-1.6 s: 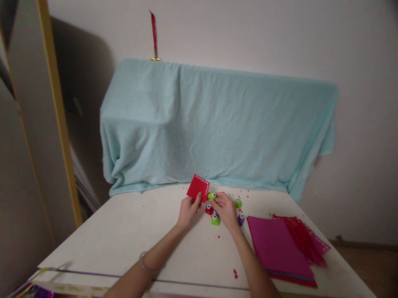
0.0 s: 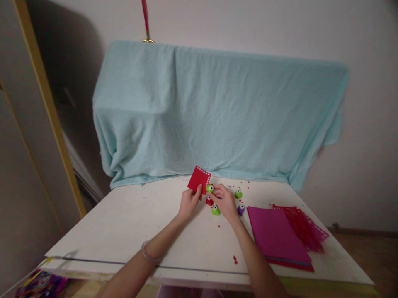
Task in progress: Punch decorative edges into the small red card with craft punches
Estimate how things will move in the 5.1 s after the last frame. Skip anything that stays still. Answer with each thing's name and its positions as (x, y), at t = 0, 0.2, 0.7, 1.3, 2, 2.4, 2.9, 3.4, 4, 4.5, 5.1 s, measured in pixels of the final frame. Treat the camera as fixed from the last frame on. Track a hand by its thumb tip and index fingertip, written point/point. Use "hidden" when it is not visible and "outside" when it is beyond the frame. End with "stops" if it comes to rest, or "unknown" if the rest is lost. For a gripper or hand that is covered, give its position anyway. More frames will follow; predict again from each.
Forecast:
small red card: (199, 180) (200, 180) (202, 182) (204, 185) (205, 185) (206, 187) (205, 187) (202, 185) (203, 187) stops

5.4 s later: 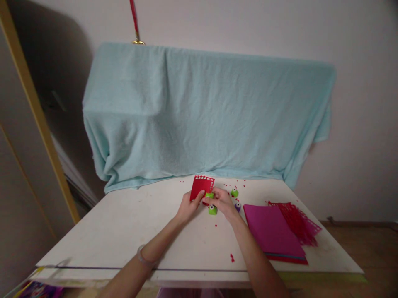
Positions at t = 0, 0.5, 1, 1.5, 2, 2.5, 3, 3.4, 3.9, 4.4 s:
small red card: (202, 188) (199, 184) (199, 183) (197, 185) (191, 182) (193, 182) (192, 182) (190, 182) (189, 182) (193, 184)
green craft punch: (210, 196) (207, 195) (206, 194) (206, 194) (212, 189) (216, 188) (216, 187) (212, 190) stops
left hand: (203, 192)/(201, 204) (207, 198)/(212, 194) (209, 199)/(209, 193) (201, 189)/(206, 189) (196, 186)/(202, 191) (198, 185)/(200, 191) (197, 184)/(199, 193) (196, 184)/(198, 192) (195, 183)/(197, 190) (194, 184)/(194, 197)
right hand: (204, 200)/(206, 195) (203, 198)/(204, 193) (202, 198)/(203, 193) (202, 198)/(204, 195) (212, 186)/(210, 189) (219, 182)/(213, 189) (219, 182)/(214, 189) (215, 185)/(212, 188) stops

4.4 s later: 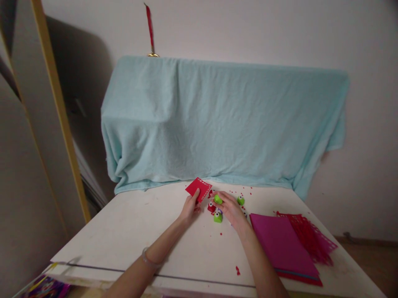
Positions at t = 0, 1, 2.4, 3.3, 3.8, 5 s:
small red card: (198, 190) (206, 193) stops
left hand: (200, 189)/(200, 202) (207, 197)/(209, 205) (206, 196)/(206, 206) (207, 197)/(208, 206) (207, 196)/(208, 206) (207, 200)/(205, 207)
right hand: (221, 194)/(216, 194) (210, 203)/(210, 204) (210, 204)/(211, 205) (210, 204)/(212, 204) (211, 204)/(211, 204) (215, 200)/(214, 199)

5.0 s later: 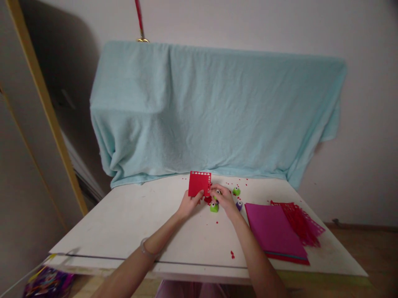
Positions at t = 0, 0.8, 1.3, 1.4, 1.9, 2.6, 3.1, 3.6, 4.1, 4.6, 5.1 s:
right hand: (211, 191)/(210, 190) (212, 188)/(211, 190) (213, 188)/(212, 191) (213, 188)/(212, 191) (213, 188)/(211, 191) (215, 186)/(214, 193) (211, 190)/(210, 189) (213, 187)/(212, 190) (214, 186)/(212, 189) (223, 180)/(218, 182) (223, 183)/(221, 183)

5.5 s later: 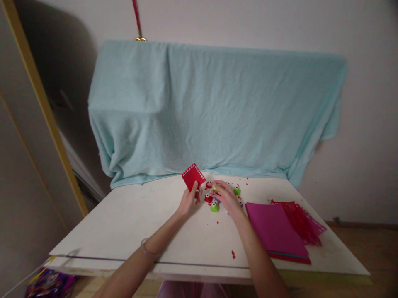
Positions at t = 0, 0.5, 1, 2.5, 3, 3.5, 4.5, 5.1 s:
small red card: (193, 177) (199, 181) (197, 184) (200, 186) (201, 186) stops
left hand: (198, 184)/(202, 193) (203, 187)/(207, 197) (206, 190)/(206, 196) stops

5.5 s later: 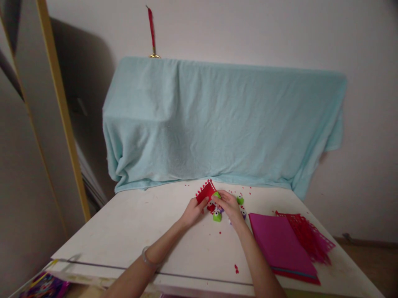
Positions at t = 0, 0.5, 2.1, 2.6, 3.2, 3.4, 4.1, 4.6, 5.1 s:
small red card: (206, 193) (207, 193) (207, 193) (206, 192) (206, 192) (205, 191) (203, 190) (199, 189) (203, 190)
right hand: (214, 197)/(214, 194) (214, 198)/(213, 195) (214, 197)/(215, 194) (215, 197)/(215, 195) (220, 192)/(219, 190) (226, 189)/(224, 189) (227, 191)/(223, 189) (221, 196)/(214, 196) (220, 196)/(213, 197)

